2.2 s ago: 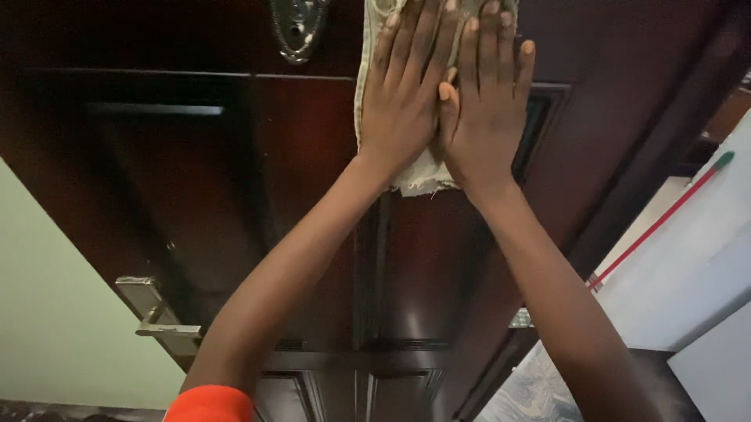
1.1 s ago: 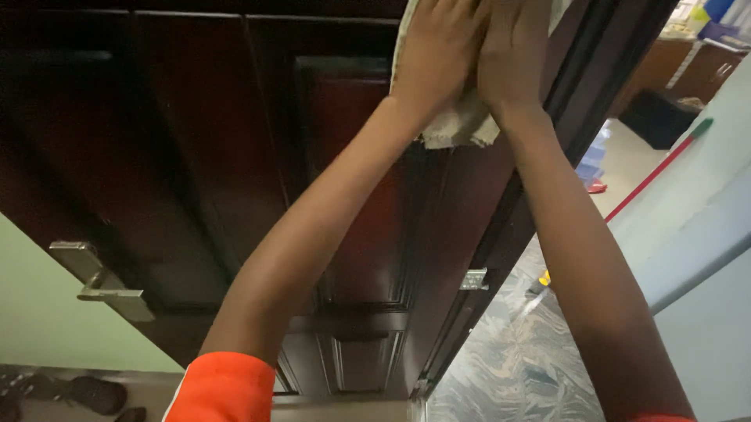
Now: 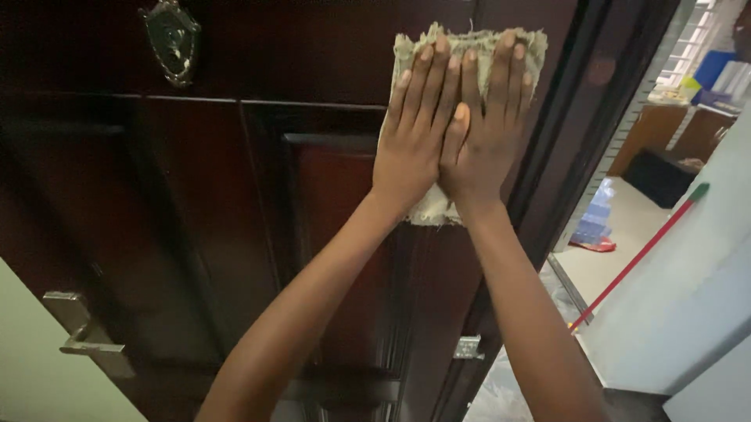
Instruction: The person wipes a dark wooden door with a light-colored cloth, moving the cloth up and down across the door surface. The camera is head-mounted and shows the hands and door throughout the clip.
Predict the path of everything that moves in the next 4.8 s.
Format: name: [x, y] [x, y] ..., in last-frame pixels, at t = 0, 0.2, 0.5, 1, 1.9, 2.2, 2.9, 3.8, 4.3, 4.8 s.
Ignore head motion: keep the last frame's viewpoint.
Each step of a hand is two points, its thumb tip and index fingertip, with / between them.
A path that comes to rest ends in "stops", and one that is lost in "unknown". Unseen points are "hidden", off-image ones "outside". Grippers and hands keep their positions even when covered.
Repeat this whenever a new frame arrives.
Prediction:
frayed beige cloth: [458, 117] [457, 125] [459, 139] [461, 176] [456, 223] [457, 242] [451, 266] [442, 300] [429, 272] [377, 235]
left hand: [454, 113]/[451, 62] [456, 120]/[450, 69] [452, 136]/[452, 87] [458, 171]/[454, 127] [459, 224]/[451, 186] [460, 242]/[453, 204] [456, 267]/[457, 233] [439, 305]/[449, 273] [426, 275]/[434, 239] [375, 230]/[373, 192]
right hand: [465, 107]/[472, 51] [467, 113]/[471, 61] [465, 129]/[471, 80] [470, 165]/[475, 121] [466, 218]/[470, 181] [465, 237]/[471, 202] [463, 262]/[473, 229] [448, 298]/[468, 270] [429, 270]/[446, 236] [374, 233]/[387, 191]

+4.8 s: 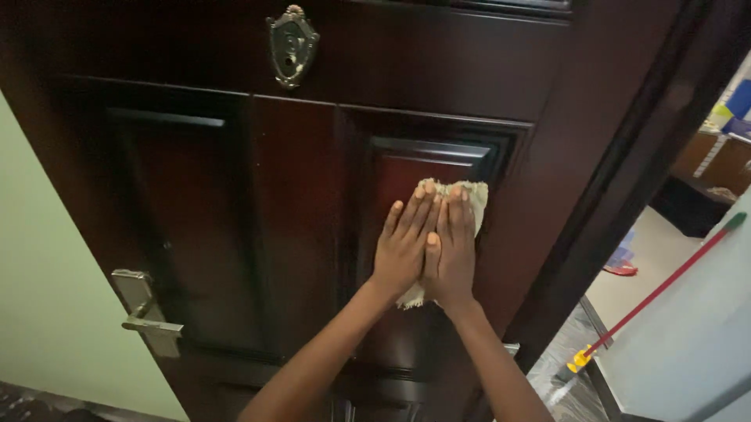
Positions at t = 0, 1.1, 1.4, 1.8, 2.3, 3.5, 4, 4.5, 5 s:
frayed beige cloth: [437, 238] [289, 187] [289, 202] [309, 227] [324, 254] [335, 299] [338, 320] [336, 337] [336, 349]
left hand: [432, 233]/[435, 197] [282, 181]/[272, 147] [282, 202]/[272, 167] [309, 231]/[295, 198] [323, 256]/[309, 226] [339, 308]/[327, 280] [345, 333]/[334, 305] [341, 350]/[329, 323] [338, 364]/[329, 335]
right hand: [437, 236]/[451, 197] [270, 189]/[274, 145] [274, 204]/[276, 165] [298, 230]/[302, 194] [314, 258]/[317, 223] [326, 307]/[329, 277] [331, 331]/[333, 302] [332, 350]/[334, 322] [332, 362]/[336, 333]

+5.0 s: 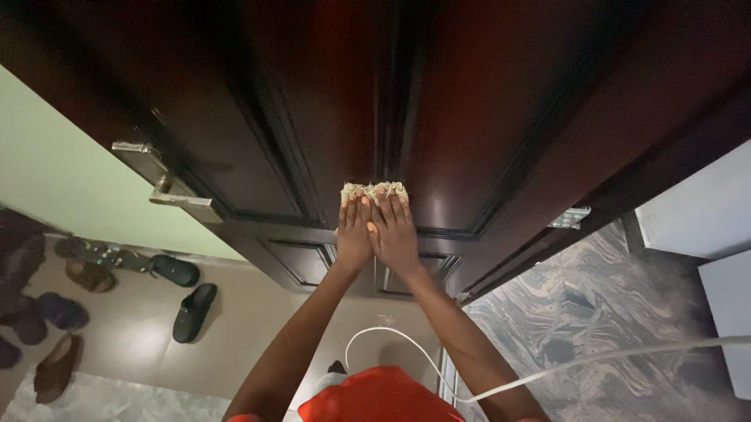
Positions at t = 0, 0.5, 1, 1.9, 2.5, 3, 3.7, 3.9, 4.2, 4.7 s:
frayed beige cloth: [373, 211] [372, 218] [375, 223] [397, 237] [422, 248] [440, 254] [455, 252] [455, 250] [457, 248] [465, 224]
left hand: [376, 224]/[364, 197] [377, 236]/[362, 209] [385, 250]/[368, 222] [410, 267]/[394, 237] [423, 267]/[414, 243] [440, 274]/[437, 246] [439, 270]/[451, 242] [442, 272]/[451, 242] [451, 280]/[450, 244] [468, 262]/[459, 229]
right hand: [370, 225]/[372, 197] [374, 235]/[371, 209] [381, 245]/[372, 219] [408, 261]/[395, 234] [430, 268]/[424, 248] [447, 276]/[444, 249] [449, 270]/[458, 241] [452, 268]/[458, 240] [458, 261]/[457, 238] [471, 240]/[470, 215]

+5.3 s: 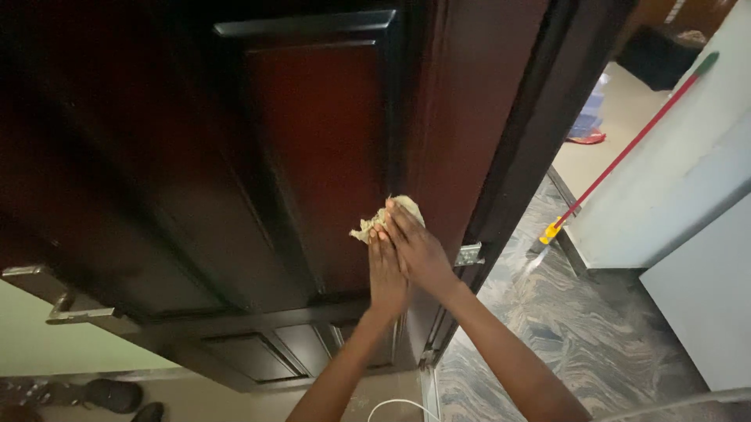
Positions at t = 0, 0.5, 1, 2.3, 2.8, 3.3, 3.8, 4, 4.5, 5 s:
frayed beige cloth: [390, 226] [391, 168] [368, 120] [304, 196] [303, 236] [307, 259] [315, 279] [315, 288] [310, 301] [302, 298]
left hand: [412, 262]/[382, 233] [411, 211]/[381, 173] [367, 144]/[375, 92] [298, 204]/[280, 180] [303, 241]/[294, 218] [312, 268]/[306, 244] [322, 291]/[319, 268] [321, 298]/[318, 277] [313, 319]/[319, 294] [296, 322]/[295, 294]
right hand: [395, 240]/[387, 212] [395, 183]/[387, 153] [385, 122]/[388, 64] [313, 212]/[298, 187] [316, 249]/[291, 227] [320, 269]/[301, 249] [322, 292]/[311, 273] [321, 301]/[313, 281] [304, 322]/[310, 294] [285, 323]/[292, 294]

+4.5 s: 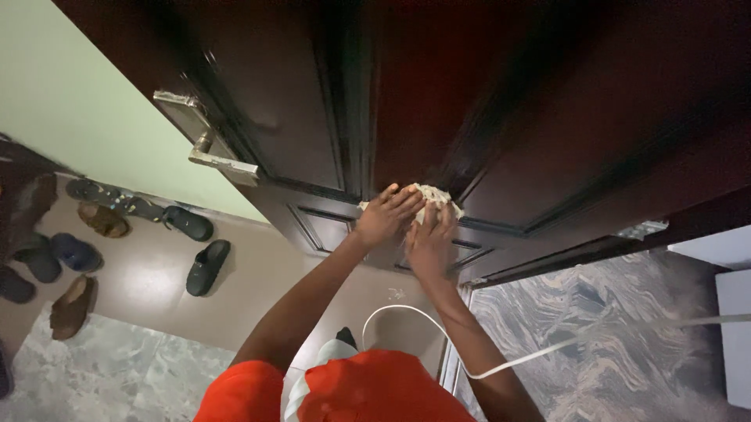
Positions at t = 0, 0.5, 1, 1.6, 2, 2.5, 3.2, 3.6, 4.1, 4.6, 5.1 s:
frayed beige cloth: [420, 205] [415, 200] [411, 172] [427, 110] [430, 22] outside outside [389, 35] [374, 98] [366, 144] [360, 189]
left hand: [411, 221]/[426, 199] [397, 220]/[405, 193] [396, 189]/[399, 159] [420, 142]/[414, 93] [425, 53]/outside outside outside [364, 55]/outside [364, 113]/[360, 79] [363, 161]/[360, 132] [357, 202]/[356, 173]
right hand: [413, 225]/[432, 201] [396, 220]/[413, 194] [392, 192]/[407, 164] [394, 140]/[424, 97] [392, 66]/outside outside outside [329, 64]/outside [331, 125]/[339, 82] [336, 173]/[353, 135] [342, 207]/[351, 174]

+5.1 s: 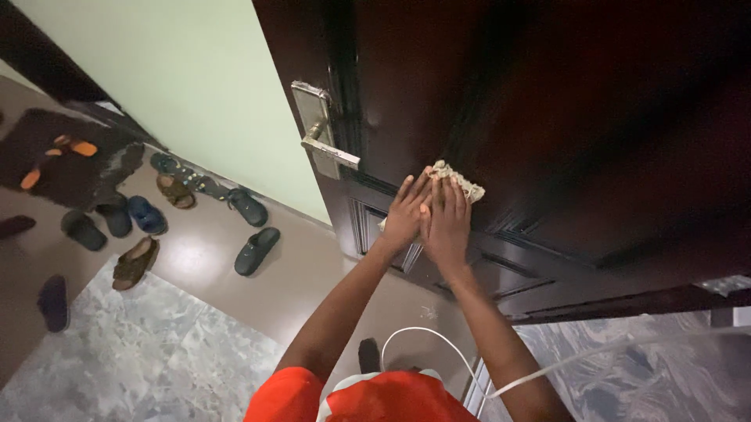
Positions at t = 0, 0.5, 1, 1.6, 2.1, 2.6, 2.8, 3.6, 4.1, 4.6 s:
frayed beige cloth: [440, 193] [418, 233] [359, 287] outside outside outside outside outside outside outside
left hand: [431, 206]/[436, 179] [413, 245]/[415, 220] [349, 312]/[350, 283] outside outside outside outside outside outside outside
right hand: [423, 206]/[437, 178] [420, 245]/[425, 220] [366, 298]/[353, 275] outside outside outside outside outside outside outside

